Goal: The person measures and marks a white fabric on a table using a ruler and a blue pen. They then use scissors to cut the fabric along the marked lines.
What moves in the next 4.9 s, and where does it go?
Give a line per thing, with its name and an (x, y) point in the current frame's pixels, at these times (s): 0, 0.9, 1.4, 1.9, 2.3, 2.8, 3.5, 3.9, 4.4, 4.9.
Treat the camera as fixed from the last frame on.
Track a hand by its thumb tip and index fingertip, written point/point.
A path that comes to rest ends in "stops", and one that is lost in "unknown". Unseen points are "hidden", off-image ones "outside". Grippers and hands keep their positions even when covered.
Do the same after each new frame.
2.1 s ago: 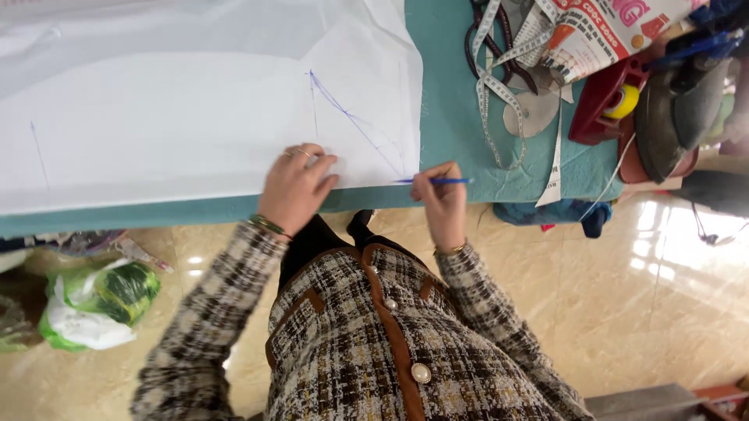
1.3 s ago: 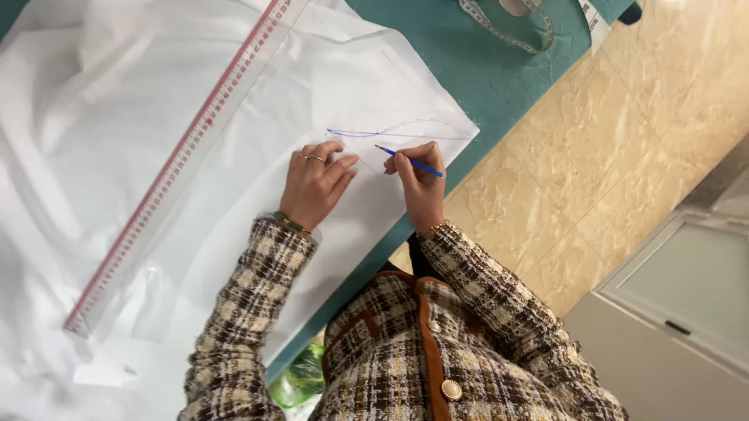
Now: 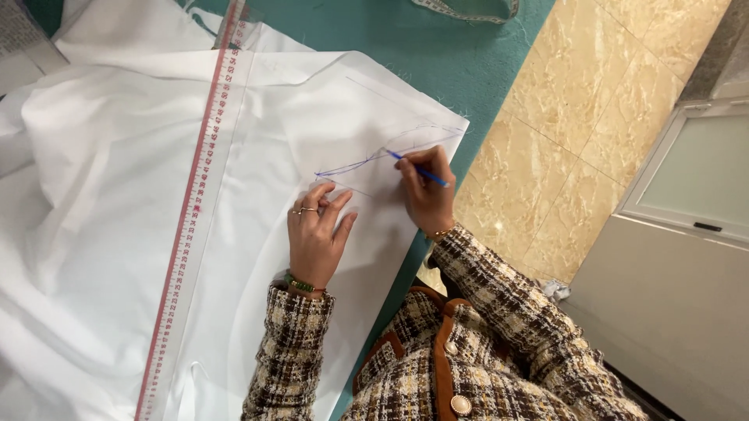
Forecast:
blue pen: (418, 168) (429, 162) (421, 163) (440, 152) (471, 149) (517, 129) (474, 92) (472, 94) (471, 95) (483, 63)
left hand: (356, 210)/(351, 192) (356, 210)/(352, 192) (356, 210)/(352, 193) (357, 212)/(353, 193) (359, 211)/(354, 193) (365, 211)/(359, 192) (486, 167)/(466, 148) (491, 157)/(471, 149) (494, 157)/(472, 149) (499, 158)/(478, 149)
right hand: (403, 158)/(411, 160) (414, 150)/(420, 152) (405, 154)/(413, 155) (428, 142)/(435, 144) (461, 136)/(468, 137) (501, 125)/(495, 120) (454, 107)/(462, 106) (455, 111)/(465, 110) (456, 112)/(466, 109) (468, 83)/(474, 84)

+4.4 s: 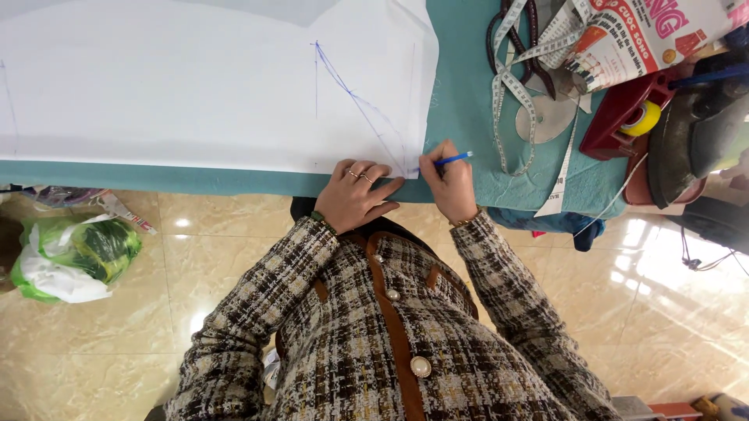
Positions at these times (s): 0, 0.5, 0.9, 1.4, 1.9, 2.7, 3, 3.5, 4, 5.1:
blue pen: (442, 163) (471, 154) (484, 158) (531, 130) (484, 161) (357, 122) (349, 118) (347, 119) (349, 119) (379, 138)
left hand: (400, 203)/(400, 179) (401, 208)/(402, 184) (389, 203)/(386, 186) (383, 192)/(377, 180) (321, 154)/(314, 137) (302, 105)/(319, 91) stops
right hand: (424, 158)/(430, 165) (451, 149)/(452, 157) (469, 151)/(465, 158) (510, 130)/(512, 143) (474, 154)/(472, 152) (354, 111)/(359, 115) (348, 107)/(352, 113) (349, 108)/(352, 115) (350, 110)/(353, 116) (381, 127)/(382, 133)

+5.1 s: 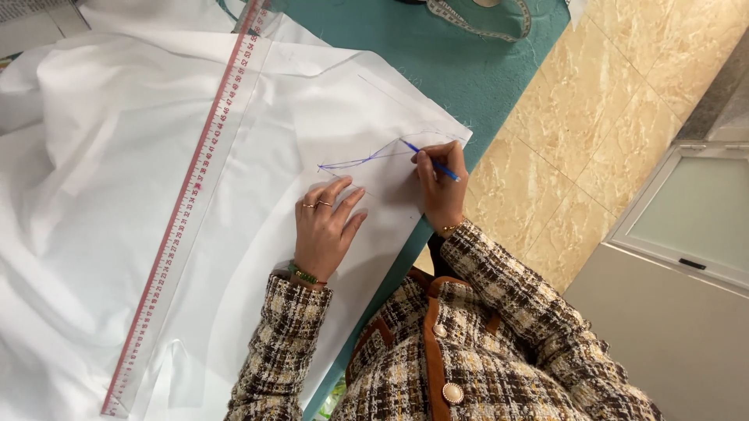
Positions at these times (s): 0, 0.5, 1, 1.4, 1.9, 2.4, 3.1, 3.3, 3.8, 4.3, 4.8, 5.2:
blue pen: (431, 160) (437, 158) (440, 156) (452, 152) (528, 148) (481, 94) (469, 95) (471, 99) (475, 101) (482, 103) (484, 105) (510, 34)
left hand: (366, 210)/(363, 190) (367, 210)/(365, 189) (368, 211)/(366, 190) (369, 210)/(366, 189) (373, 212)/(371, 188) (472, 188)/(457, 154) (488, 169)/(469, 155) (490, 169)/(470, 154) (494, 169)/(471, 155) (495, 168)/(472, 155) (493, 168)/(472, 155) (495, 165)/(475, 148)
right hand: (422, 153)/(427, 155) (429, 149)/(434, 151) (434, 145)/(440, 148) (448, 141)/(452, 145) (516, 139)/(516, 132) (465, 101)/(467, 107) (455, 107)/(459, 110) (457, 110)/(463, 113) (460, 113)/(466, 115) (466, 115)/(473, 117) (470, 120)/(478, 121) (504, 54)/(517, 54)

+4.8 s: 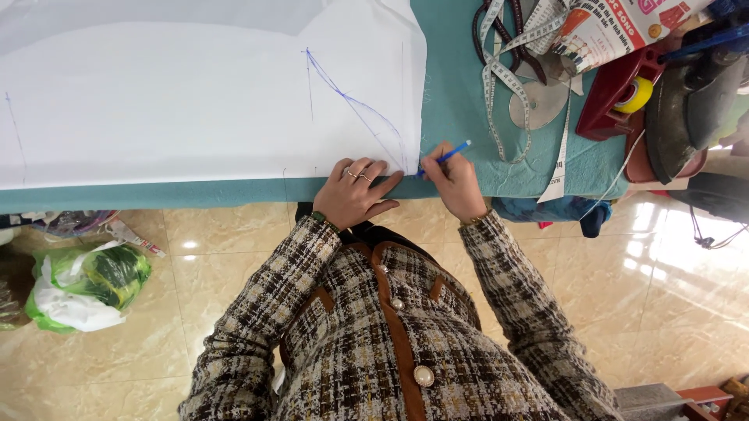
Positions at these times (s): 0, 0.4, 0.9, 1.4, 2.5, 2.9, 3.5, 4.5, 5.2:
blue pen: (442, 158) (502, 143) (566, 117) (558, 119) stops
white measuring tape: (497, 68) (497, 68) (497, 68) outside (466, 13) (457, 13) (441, 9) (456, 20) (465, 28)
left hand: (401, 201)/(400, 173) (404, 202)/(406, 171) (396, 203)/(389, 178) (373, 203)/(359, 186) (271, 112)/(271, 103) (287, 120)/(286, 101) (311, 116)/(310, 68) stops
right hand: (425, 157)/(428, 166) (487, 151)/(494, 164) (550, 122)/(572, 114) outside (371, 86)/(375, 92) (350, 63)/(363, 64) (325, 88)/(330, 88) (339, 106)/(345, 95) (355, 106)/(356, 102)

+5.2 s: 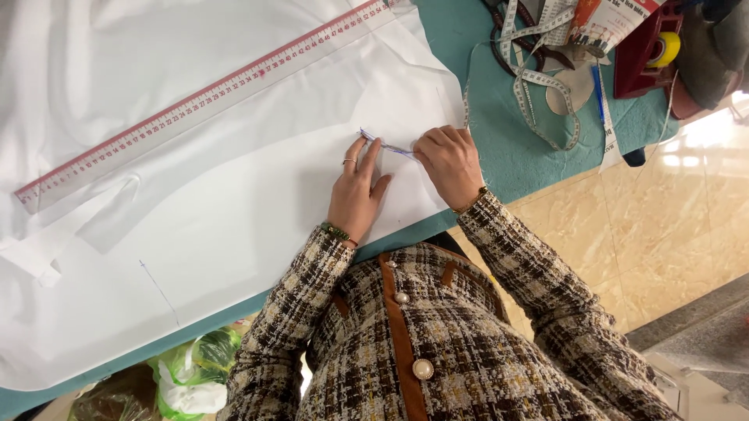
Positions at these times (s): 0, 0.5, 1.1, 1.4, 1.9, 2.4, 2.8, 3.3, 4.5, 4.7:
white measuring tape: (523, 74) (523, 74) (523, 75) (522, 75) (523, 74) (520, 82) (500, 102) (498, 99) (496, 155) (498, 154)
left hand: (389, 176)/(378, 140) (404, 146)/(404, 149) (403, 145)/(401, 151) (402, 143)/(401, 150) (410, 141)/(407, 148) (444, 146)/(439, 151) (444, 148)/(441, 152) (463, 154)/(459, 158) stops
right hand: (416, 154)/(418, 152) (416, 151)/(423, 150) (451, 153)/(458, 158) (451, 155)/(459, 160) (451, 156)/(458, 163) (460, 164)/(468, 165) (471, 170)/(479, 176) (472, 170)/(479, 178) (483, 198)/(491, 202) (483, 199)/(491, 203)

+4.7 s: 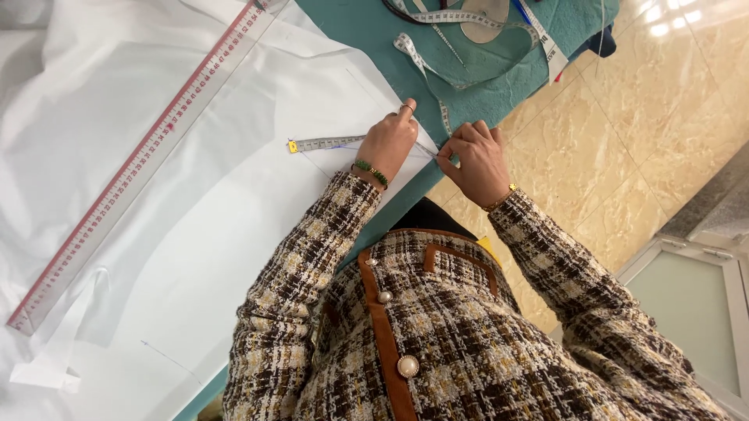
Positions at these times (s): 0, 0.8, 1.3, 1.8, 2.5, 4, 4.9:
blue pen: (522, 14) (517, 3) outside outside (337, 153) (334, 112) (333, 114)
white measuring tape: (442, 108) (441, 22) stops
clear ruler with red edge: (149, 164) (149, 164) (149, 164) (165, 159) (239, 274) (223, 278) (223, 275)
left hand: (403, 127)/(405, 131) (395, 193)/(374, 182) (172, 160)/(136, 148) (182, 148)/(147, 151) (279, 204)/(278, 205) (225, 321)/(170, 335) (226, 318)/(174, 331)
right hand: (439, 161)/(448, 161) outside (522, 13)/(527, 6) outside (343, 161)/(324, 143) (340, 140)/(330, 110) (338, 141)/(328, 110)

